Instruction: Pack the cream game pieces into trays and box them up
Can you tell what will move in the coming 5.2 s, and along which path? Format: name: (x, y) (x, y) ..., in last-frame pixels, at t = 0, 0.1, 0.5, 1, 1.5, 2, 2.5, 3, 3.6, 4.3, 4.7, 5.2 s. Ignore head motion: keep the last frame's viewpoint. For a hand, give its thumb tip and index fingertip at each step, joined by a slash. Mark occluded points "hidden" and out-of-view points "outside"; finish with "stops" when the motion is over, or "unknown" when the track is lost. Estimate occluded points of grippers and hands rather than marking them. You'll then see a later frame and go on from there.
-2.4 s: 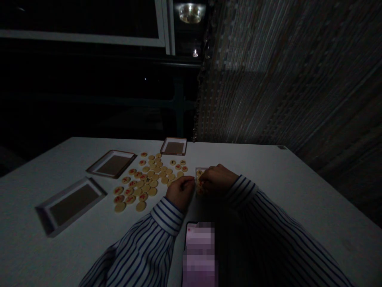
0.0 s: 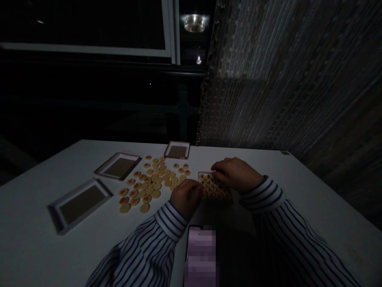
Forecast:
left hand: (199, 187)/(202, 187) (198, 186)/(201, 186) (177, 172)/(177, 173) (176, 184)/(174, 178) (156, 176)/(156, 172) (173, 201)/(177, 199) (153, 222)/(157, 220) (123, 201)/(125, 198) (132, 207)/(130, 198) (135, 206)/(132, 197) stops
right hand: (215, 173)/(212, 170) (214, 173)/(211, 170) (216, 171)/(212, 167) (217, 171)/(212, 167) (213, 176)/(208, 172) (203, 185)/(199, 184) (194, 197)/(190, 195) (181, 203)/(182, 204) (156, 198)/(155, 197) (144, 201)/(144, 197) stops

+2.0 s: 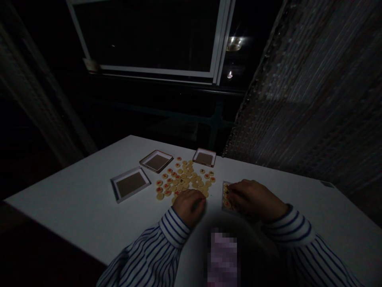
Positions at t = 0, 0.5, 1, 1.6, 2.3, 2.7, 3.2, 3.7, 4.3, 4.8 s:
round cream game piece with red character: (168, 192) (168, 192) hidden hidden hidden hidden hidden hidden (169, 191) (177, 190)
left hand: (203, 201)/(207, 200) (186, 214)/(188, 214) (164, 190)/(165, 188) (166, 198)/(165, 190) (167, 198)/(165, 190) (168, 198)/(166, 191) (168, 197)/(167, 191) (168, 197)/(167, 190) (169, 196)/(169, 188) (176, 196)/(176, 188)
right hand: (233, 194)/(228, 192) (224, 202)/(219, 200) (211, 205)/(210, 206) (190, 195)/(187, 194) (179, 194)/(178, 191) (180, 194)/(178, 191) (179, 194)/(178, 191) (182, 190)/(180, 188) (190, 188)/(187, 184) (199, 188)/(195, 183)

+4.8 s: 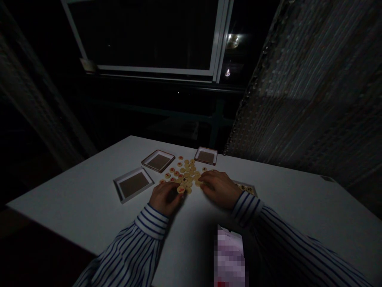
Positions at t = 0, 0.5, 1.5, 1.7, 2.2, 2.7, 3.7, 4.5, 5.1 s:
round cream game piece with red character: (181, 189) (194, 190) (214, 188) (218, 186) (227, 182) (227, 182) (231, 187) stops
left hand: (181, 194)/(180, 187) (194, 194)/(193, 187) (216, 192)/(214, 185) (220, 191)/(217, 184) (228, 186)/(226, 179) (229, 185)/(227, 179) (231, 191)/(230, 184) stops
right hand: (203, 186)/(199, 181) (214, 188)/(209, 182) (231, 185)/(225, 178) (234, 182)/(228, 177) (239, 181)/(232, 177) (241, 181)/(234, 178) (240, 184)/(234, 182) (239, 186)/(234, 185) (238, 187)/(233, 186)

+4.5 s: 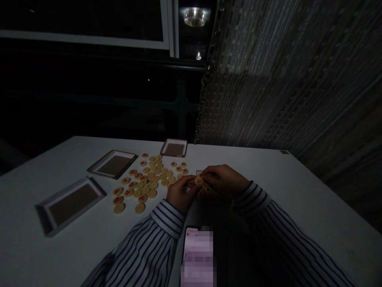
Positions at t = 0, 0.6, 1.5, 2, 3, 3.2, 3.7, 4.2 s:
left hand: (200, 185)/(198, 179) (201, 185)/(198, 179) (201, 185)/(198, 179) (198, 182)/(198, 180) (196, 181)/(197, 180) stops

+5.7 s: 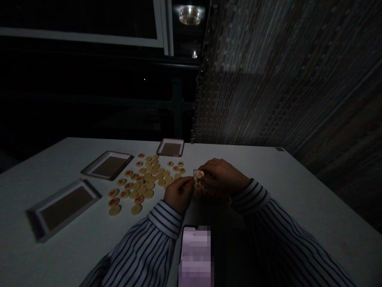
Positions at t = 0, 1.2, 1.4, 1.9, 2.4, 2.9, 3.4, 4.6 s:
right hand: (203, 178)/(198, 171) (211, 186)/(210, 184) (210, 186)/(210, 184) (210, 187)/(210, 185) (210, 188)/(209, 186) (210, 190)/(208, 188) (210, 190)/(209, 188) (212, 172)/(209, 170)

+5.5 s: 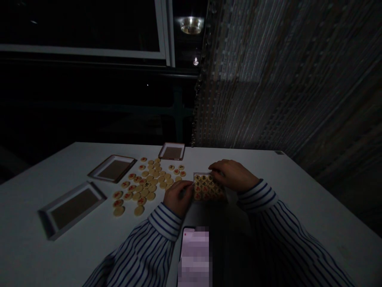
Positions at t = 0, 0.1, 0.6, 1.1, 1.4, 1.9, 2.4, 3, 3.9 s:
left hand: (191, 187)/(193, 185) (191, 187)/(193, 185) (191, 188)/(193, 186) (188, 187)/(191, 185) (189, 187)/(192, 185) (190, 191)/(194, 189) (192, 197)/(190, 205) (152, 203)/(157, 196) (161, 188)/(166, 182)
right hand: (213, 173)/(209, 169) (213, 173)/(209, 169) (213, 173)/(208, 170) (210, 176)/(206, 174) (210, 176)/(206, 176) (211, 178)/(206, 176) (208, 180)/(201, 177) (193, 184)/(188, 182) (178, 192)/(179, 193)

